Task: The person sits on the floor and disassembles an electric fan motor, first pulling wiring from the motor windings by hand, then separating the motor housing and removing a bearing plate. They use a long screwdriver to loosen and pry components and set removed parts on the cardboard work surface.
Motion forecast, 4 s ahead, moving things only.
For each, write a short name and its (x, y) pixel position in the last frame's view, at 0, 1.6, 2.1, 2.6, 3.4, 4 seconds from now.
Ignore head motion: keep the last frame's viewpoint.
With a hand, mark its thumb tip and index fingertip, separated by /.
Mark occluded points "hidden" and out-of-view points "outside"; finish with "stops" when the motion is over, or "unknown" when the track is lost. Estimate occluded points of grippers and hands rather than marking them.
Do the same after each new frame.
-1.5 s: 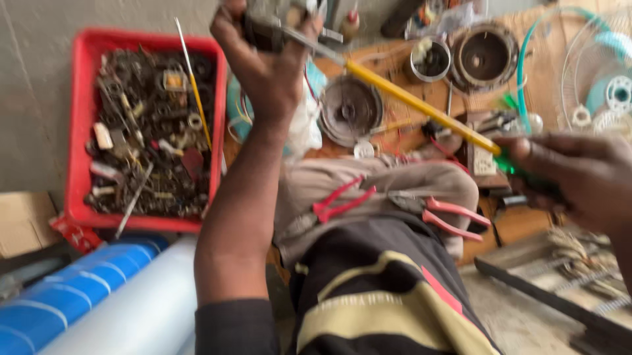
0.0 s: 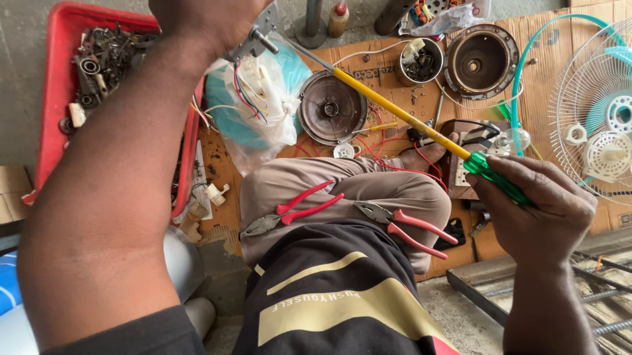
long yellow screwdriver with green handle: (415, 122) (414, 107) (393, 115) (386, 106) (371, 125) (364, 123)
right hand: (475, 175)/(494, 158) (465, 158)/(482, 144) (446, 166)/(455, 154) (441, 166)/(459, 149) (417, 177)/(421, 173) (408, 183)/(412, 175)

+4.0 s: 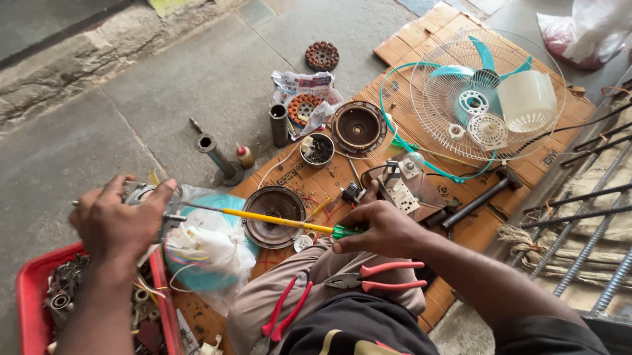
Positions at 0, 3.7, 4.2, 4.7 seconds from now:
grey metal fan motor with shaft and wires: (146, 205) hidden (135, 173) (134, 181)
right hand: (337, 245)/(343, 235) (338, 249)/(326, 222) (341, 249)/(330, 224) (333, 247)/(318, 235)

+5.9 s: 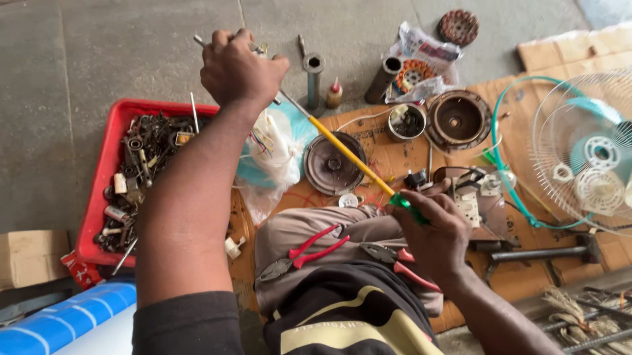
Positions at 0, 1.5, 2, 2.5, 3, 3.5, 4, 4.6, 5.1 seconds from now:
grey metal fan motor with shaft and wires: (247, 67) hidden (222, 111) (238, 84) (245, 85) (249, 85) (255, 92) (256, 89) (260, 104)
long yellow screwdriver with green handle: (355, 161) (413, 183) stops
small yellow-handled screwdriver: (379, 179) (379, 179) (379, 182) (331, 136) (303, 118) (302, 113) (304, 124) (311, 127) (314, 146)
right hand: (392, 213)/(403, 195) (424, 198)/(425, 190) (380, 181)/(385, 172) (334, 141)/(330, 130) (301, 125)/(300, 112) (301, 118)/(300, 106) (313, 112)/(301, 114) (305, 124)/(305, 120) (315, 134)/(315, 144)

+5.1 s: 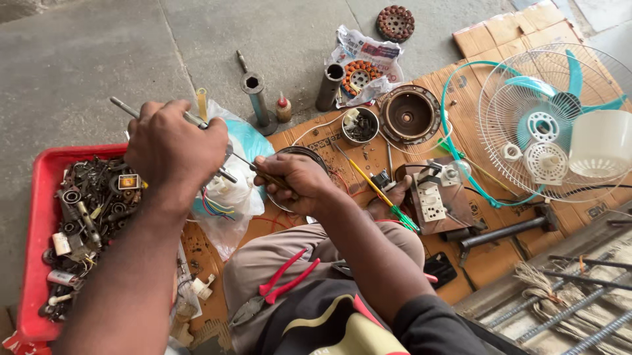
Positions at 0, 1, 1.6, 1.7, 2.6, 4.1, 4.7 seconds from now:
small yellow-handled screwdriver: (264, 175) (260, 170) (255, 170) (268, 172) (268, 181) (253, 166) (259, 166)
left hand: (215, 124)/(187, 105) (225, 128)/(199, 109) (224, 128)/(197, 104) stops
right hand: (263, 162)/(264, 172) (259, 167)/(257, 161) (258, 167)/(254, 156) (257, 165)/(247, 160) (258, 163)/(249, 162) (252, 160)/(252, 162) (250, 162)/(254, 161)

